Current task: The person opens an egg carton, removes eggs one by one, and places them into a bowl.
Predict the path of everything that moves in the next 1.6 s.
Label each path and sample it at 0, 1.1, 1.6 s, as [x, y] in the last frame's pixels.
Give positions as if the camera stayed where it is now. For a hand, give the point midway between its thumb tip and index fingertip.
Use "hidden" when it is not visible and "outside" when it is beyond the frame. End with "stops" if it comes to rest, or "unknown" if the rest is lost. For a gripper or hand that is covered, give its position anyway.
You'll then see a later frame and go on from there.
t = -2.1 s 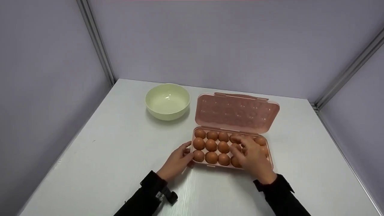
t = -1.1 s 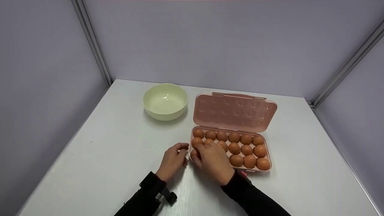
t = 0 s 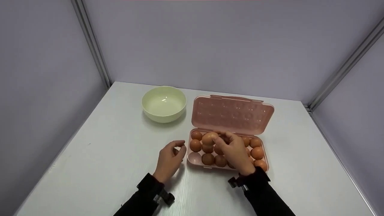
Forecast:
brown egg: [209, 139] [202, 146] [169, 105]
left hand: [185, 145] [202, 145] [170, 104]
right hand: [211, 135] [204, 142] [202, 146]

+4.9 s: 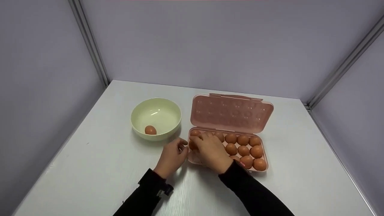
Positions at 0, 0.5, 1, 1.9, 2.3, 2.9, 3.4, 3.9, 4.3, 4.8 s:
brown egg: [193, 144] [192, 145] [207, 141] [204, 149] [203, 152] [203, 153] [202, 152] [159, 120] [152, 122] [152, 121]
left hand: [187, 146] [186, 148] [188, 147] [204, 150] [206, 153] [206, 153] [205, 152] [162, 118] [153, 119] [153, 119]
right hand: [191, 145] [192, 144] [208, 138] [208, 148] [204, 150] stops

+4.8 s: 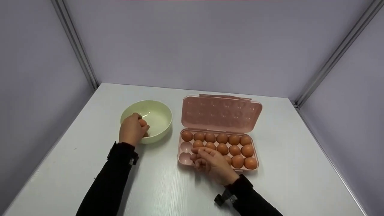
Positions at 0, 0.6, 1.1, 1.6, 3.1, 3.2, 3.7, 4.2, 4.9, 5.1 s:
brown egg: [187, 136] [187, 136] [187, 136] [187, 136] [186, 135] [186, 135] [190, 132] [200, 145] [197, 152] [196, 153]
left hand: [143, 122] [142, 128] [146, 122] [179, 150] [181, 157] [181, 157] [181, 156] [186, 152] [196, 153] [197, 153]
right hand: [194, 150] [194, 151] [194, 151] [200, 146] [185, 138] [185, 138] [188, 131] [202, 144] [197, 152] [197, 152]

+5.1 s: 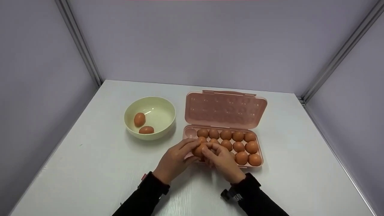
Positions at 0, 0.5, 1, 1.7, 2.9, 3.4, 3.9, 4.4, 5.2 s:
brown egg: [200, 150] [199, 150] [189, 140] [154, 112] [158, 124] stops
left hand: [200, 150] [200, 153] [188, 139] [154, 110] [152, 124] [153, 124] [173, 116] [186, 138] [185, 143]

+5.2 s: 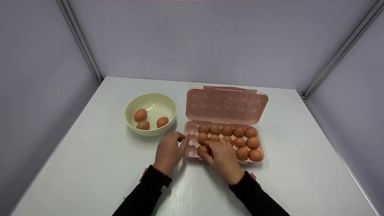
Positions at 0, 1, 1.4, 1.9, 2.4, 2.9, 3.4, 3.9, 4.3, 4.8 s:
brown egg: [203, 151] [203, 144] [205, 145] [206, 145] [203, 143] [168, 115] [162, 117] [157, 106] [164, 111] [164, 111]
left hand: [186, 139] [207, 146] [206, 146] [207, 147] [203, 144] [168, 115] [161, 118] [158, 119] [161, 120] [186, 149]
right hand: [202, 148] [207, 142] [207, 141] [208, 141] [207, 142] [205, 143] [205, 143] stops

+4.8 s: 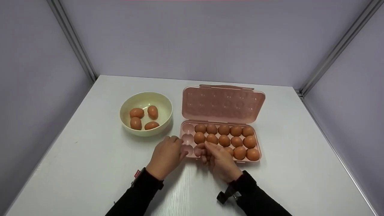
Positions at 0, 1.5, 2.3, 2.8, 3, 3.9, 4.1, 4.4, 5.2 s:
brown egg: [199, 138] [197, 138] [196, 147] [192, 143] [177, 133] [156, 117] [156, 117] [155, 115] [152, 117]
left hand: [183, 149] [186, 144] [200, 148] [193, 145] [178, 133] [157, 116] [157, 116] [155, 114] [149, 118]
right hand: [200, 145] [195, 136] [196, 146] stops

